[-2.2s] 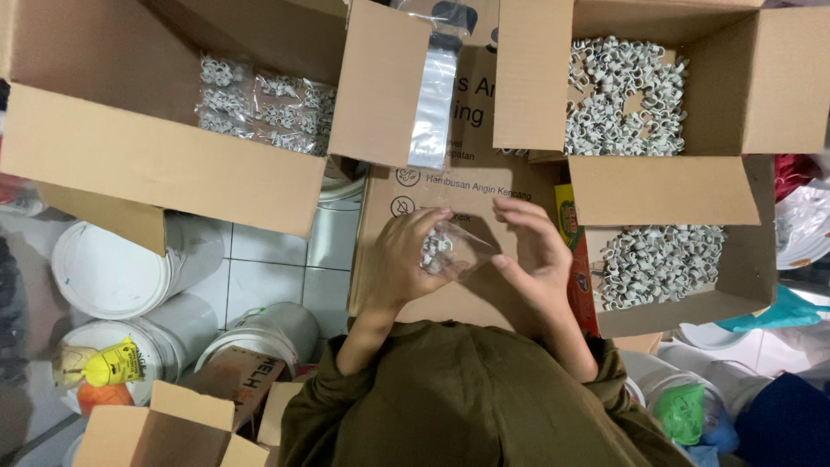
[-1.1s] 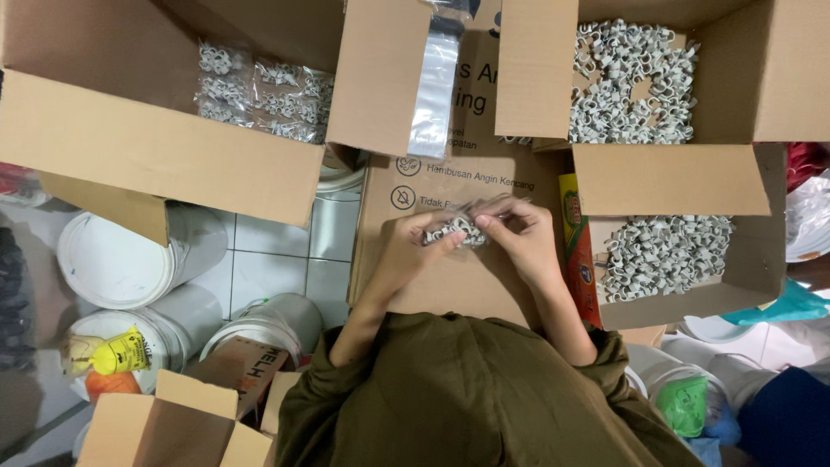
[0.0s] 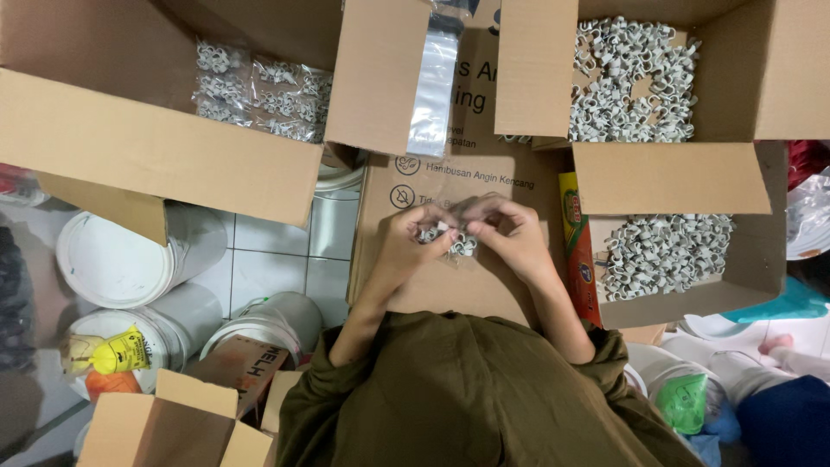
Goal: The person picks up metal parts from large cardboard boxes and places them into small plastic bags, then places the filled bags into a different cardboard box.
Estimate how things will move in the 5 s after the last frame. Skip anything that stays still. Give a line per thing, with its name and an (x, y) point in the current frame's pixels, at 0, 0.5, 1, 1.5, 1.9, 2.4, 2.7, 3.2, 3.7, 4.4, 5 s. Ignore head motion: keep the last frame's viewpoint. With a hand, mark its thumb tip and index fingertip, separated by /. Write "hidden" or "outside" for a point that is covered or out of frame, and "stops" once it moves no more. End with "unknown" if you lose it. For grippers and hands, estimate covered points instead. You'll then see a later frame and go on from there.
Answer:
small clear bag of white clips: (451, 235) (456, 230) (455, 229) (454, 226) (458, 227) (458, 233) (459, 233) (457, 236) (448, 245) (471, 212) (460, 232)
left hand: (454, 235)/(455, 225) (446, 221)/(452, 198) (458, 237)/(457, 205) (453, 231)/(456, 205) (452, 226)/(456, 207) (444, 221)/(454, 218) (444, 216)/(453, 213) (436, 213)/(445, 208) (438, 218)/(441, 214) (445, 221)/(445, 205) (443, 267)/(446, 256)
right hand: (471, 229)/(470, 222) (474, 222)/(474, 212) (476, 221)/(477, 206) (471, 227)/(472, 205) (473, 221)/(471, 205) (485, 206)/(475, 198) (489, 205)/(483, 204) (484, 209)/(491, 188) (462, 238)/(467, 196) (498, 213)/(506, 188) (484, 257)/(481, 246)

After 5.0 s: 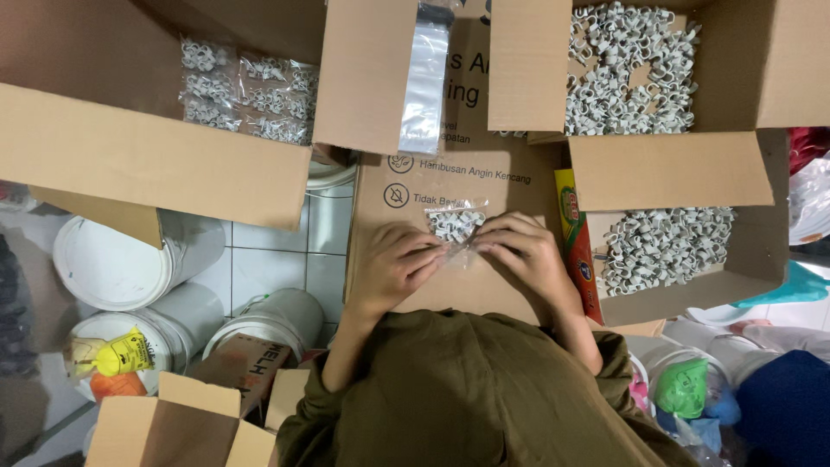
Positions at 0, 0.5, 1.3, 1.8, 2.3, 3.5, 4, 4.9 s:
small clear bag of white clips: (456, 227) (459, 220) (458, 218) (459, 217) (464, 201) (438, 264) (276, 276) outside
left hand: (440, 262)/(443, 251) (443, 253)/(431, 248) (442, 228)/(426, 239) (463, 257)/(455, 211) (465, 269)/(459, 208) (432, 281)/(432, 246) (261, 293)/(272, 256) outside
right hand: (482, 251)/(478, 240) (484, 238)/(485, 230) (484, 209)/(492, 204) (482, 211)/(492, 205) (460, 248)/(462, 206) (454, 266)/(453, 246) (316, 286)/(320, 251) (81, 31)/outside

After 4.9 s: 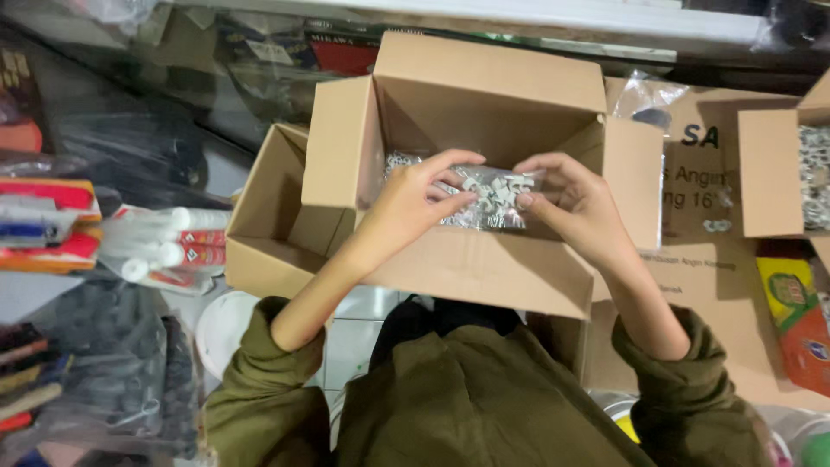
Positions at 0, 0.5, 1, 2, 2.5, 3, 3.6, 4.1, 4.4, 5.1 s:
small clear bag of white clips: (493, 196) (462, 136) (460, 194) (467, 178) (467, 178) hidden hidden hidden hidden hidden
left hand: (473, 198)/(480, 158) (394, 153)/(420, 85) (419, 182)/(427, 145) (423, 191)/(419, 182) (417, 178)/(426, 165) (593, 411)/(609, 404) (658, 413)/(651, 400) (646, 339)/(644, 335) (644, 325)/(642, 320) (643, 328)/(641, 324)
right hand: (524, 198)/(521, 169) (479, 148)/(479, 134) (478, 216)/(468, 206) (464, 186)/(473, 172) (645, 290)/(652, 284) (677, 433)/(686, 429) (680, 409)/(683, 398) (704, 335)/(706, 311) (672, 296)/(688, 259) (803, 381)/(781, 354)

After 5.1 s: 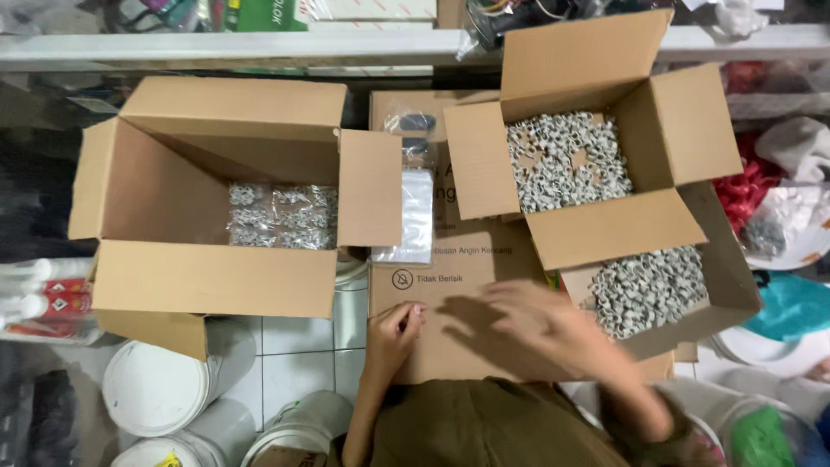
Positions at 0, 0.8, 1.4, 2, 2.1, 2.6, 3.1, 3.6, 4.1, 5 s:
pack of empty clear plastic bags: (414, 205) (414, 205) (414, 205) (414, 205) (414, 205) (414, 205) (413, 200) (396, 274) (399, 287) (398, 313)
handful of white clips: hidden (535, 158) (530, 306) (484, 252) (472, 247) (477, 239) (473, 227) (464, 214) stops
left hand: (418, 307)/(423, 305) (420, 298)/(426, 297) (428, 294)/(432, 290) (481, 379)/(486, 373) (471, 356)/(483, 352) (446, 272)/(466, 236) (443, 259)/(423, 218) (424, 341)/(412, 299) (417, 330)/(389, 282) (410, 340)/(395, 284)
right hand: (500, 332)/(485, 310) (542, 181)/(526, 153) (536, 277)/(531, 276) (481, 252)/(486, 239) (470, 249)/(474, 236) (467, 291)/(498, 240) (448, 272)/(450, 235) (456, 236)/(456, 209) (436, 239)/(434, 223) (438, 335)/(418, 300)

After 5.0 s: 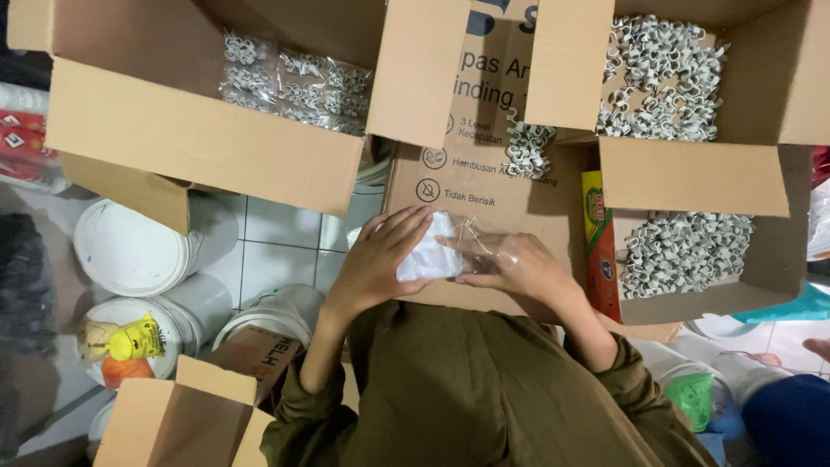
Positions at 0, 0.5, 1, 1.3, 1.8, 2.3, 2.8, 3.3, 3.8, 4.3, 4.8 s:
pack of empty clear plastic bags: (425, 249) (428, 245) (431, 243) (427, 244) (429, 241) (427, 203) (435, 200) (483, 77) (478, 83) stops
small clear plastic bag: hidden hidden hidden hidden (462, 236) (520, 182) (503, 222) (500, 231) (492, 253) (475, 231) (477, 244)
left hand: (429, 280)/(427, 216) (427, 278)/(424, 214) (427, 277)/(423, 219) (428, 278)/(424, 218) (429, 276)/(421, 215) (446, 238)/(398, 182) (445, 273)/(434, 208) (485, 164)/(501, 123) (478, 251)/(474, 247) (485, 247)/(481, 214) (488, 251)/(486, 222)
right hand: (462, 281)/(447, 239) (509, 224)/(474, 221) (490, 236)/(477, 227) (469, 245)/(463, 229) (462, 232)/(462, 229) (548, 237)/(550, 240) (549, 232)/(546, 237) (538, 239)/(553, 234) (516, 240)/(536, 236) (491, 251)/(496, 224) (503, 247)/(509, 232)

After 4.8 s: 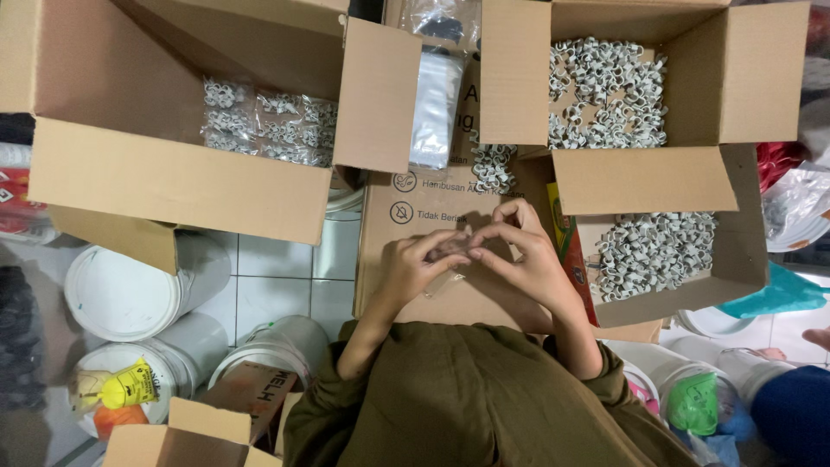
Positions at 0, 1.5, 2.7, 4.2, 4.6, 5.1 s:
small clear plastic bag: (451, 256) (459, 258) (448, 272) (438, 258) (448, 261) (444, 260)
single white clip: hidden hidden hidden (504, 217) (473, 264) hidden
left hand: (463, 261)/(459, 233) (471, 270)/(471, 224) (469, 271)/(454, 235) (455, 259)/(440, 229) (454, 271)/(445, 224) (465, 280)/(446, 223)
right hand: (475, 256)/(479, 241) (479, 260)/(470, 251) (474, 310)/(471, 297) (515, 220)/(518, 215) (482, 279)/(486, 268) (471, 288)/(466, 271)

